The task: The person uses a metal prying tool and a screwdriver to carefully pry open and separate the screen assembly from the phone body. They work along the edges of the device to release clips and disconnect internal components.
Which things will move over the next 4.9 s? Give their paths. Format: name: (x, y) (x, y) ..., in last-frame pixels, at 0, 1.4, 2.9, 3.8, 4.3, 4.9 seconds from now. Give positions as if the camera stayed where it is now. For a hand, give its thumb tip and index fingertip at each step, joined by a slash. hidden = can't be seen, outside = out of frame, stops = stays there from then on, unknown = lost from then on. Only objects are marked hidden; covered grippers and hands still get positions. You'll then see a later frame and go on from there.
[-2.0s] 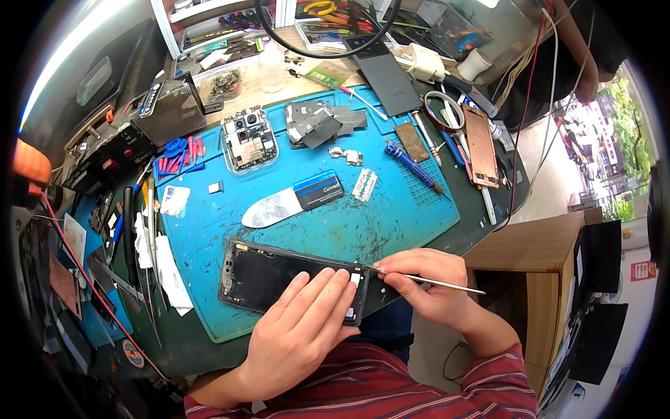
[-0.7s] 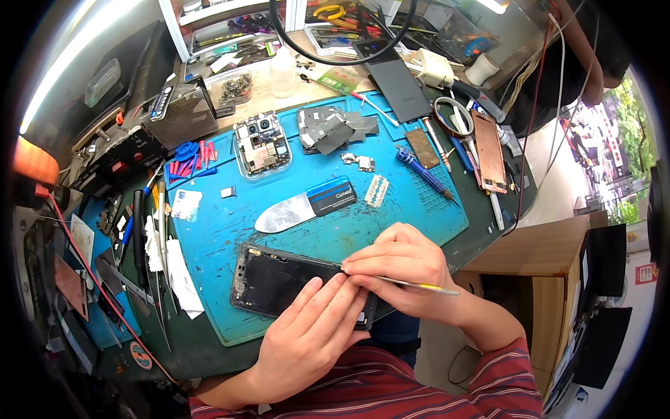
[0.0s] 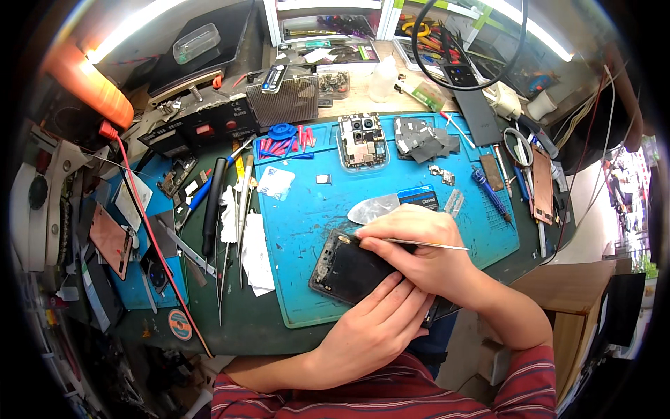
black phone frame: (372, 281) (379, 278) (364, 298) (364, 298) (364, 298) (366, 287)
silver metal tweezers: (409, 242) (522, 277) (489, 236) stops
left hand: (417, 331)/(428, 291) (379, 316)/(424, 274) (263, 278)/(266, 255) (281, 284)/(270, 253) (282, 284)/(274, 251) (384, 349)/(391, 287)
right hand: (368, 247)/(366, 237) (488, 274)/(486, 259) (539, 198)/(542, 173) (514, 174)/(524, 178) (524, 184)/(522, 182) (527, 248)/(528, 214)

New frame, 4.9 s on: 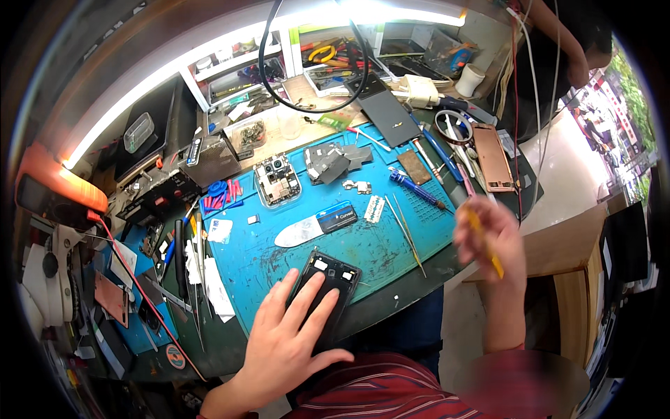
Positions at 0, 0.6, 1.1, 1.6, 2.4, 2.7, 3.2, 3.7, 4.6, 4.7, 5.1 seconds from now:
gold-handled scalpel: (481, 237) (413, 306) (409, 309) (406, 310) (404, 305) (405, 305) (402, 302) (402, 300) (381, 290) stops
left hand: (346, 353)/(333, 296) (332, 335)/(346, 296) (331, 339)/(346, 299) (331, 340)/(347, 299) (333, 337)/(349, 296) (334, 335)/(348, 295) (334, 334)/(349, 293) stops
right hand: (470, 228)/(462, 195) (389, 310)/(384, 290) (387, 305)/(381, 291) (383, 304)/(377, 290) (382, 300)/(373, 284) (385, 299)/(376, 284) (380, 295)/(373, 280) (377, 293)/(369, 278) (359, 283)/(351, 266) (355, 279)/(346, 263) (351, 275)/(342, 260)

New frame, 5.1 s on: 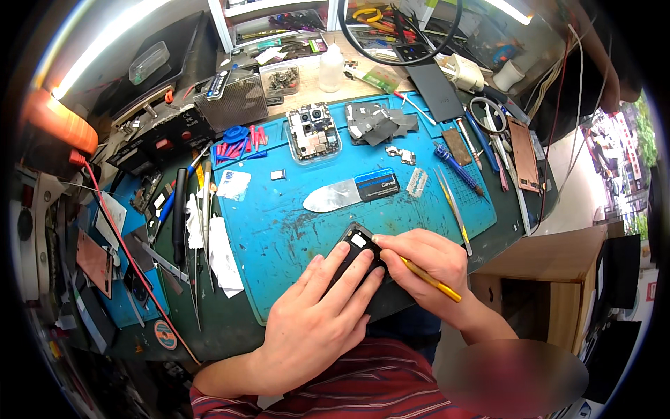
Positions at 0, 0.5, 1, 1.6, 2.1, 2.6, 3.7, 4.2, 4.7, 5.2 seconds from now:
gold-handled scalpel: (415, 269) (416, 249) (417, 230) (415, 229) (423, 248) (416, 253) (419, 244) (427, 219) (426, 245) (427, 257)
right hand: (382, 253)/(377, 234) (382, 243)/(375, 228) (381, 234)/(373, 226) (379, 240)/(368, 230) (389, 248)/(379, 230) (393, 251)/(381, 232) (393, 244)/(375, 231) (400, 230)/(386, 215) (395, 243)/(384, 229) (391, 246)/(383, 232)

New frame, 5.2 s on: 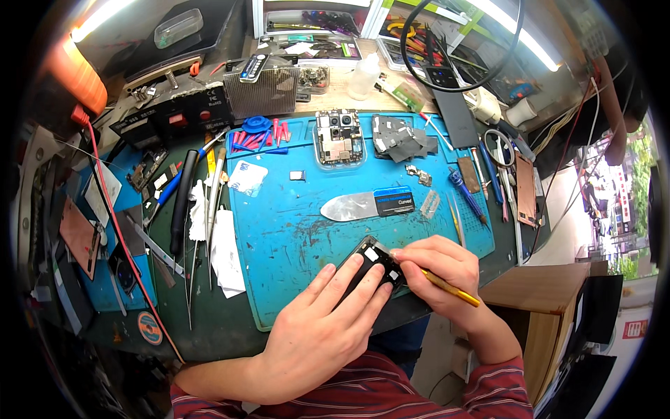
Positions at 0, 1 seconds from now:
right hand: (397, 262)/(392, 248) (411, 281)/(408, 266)

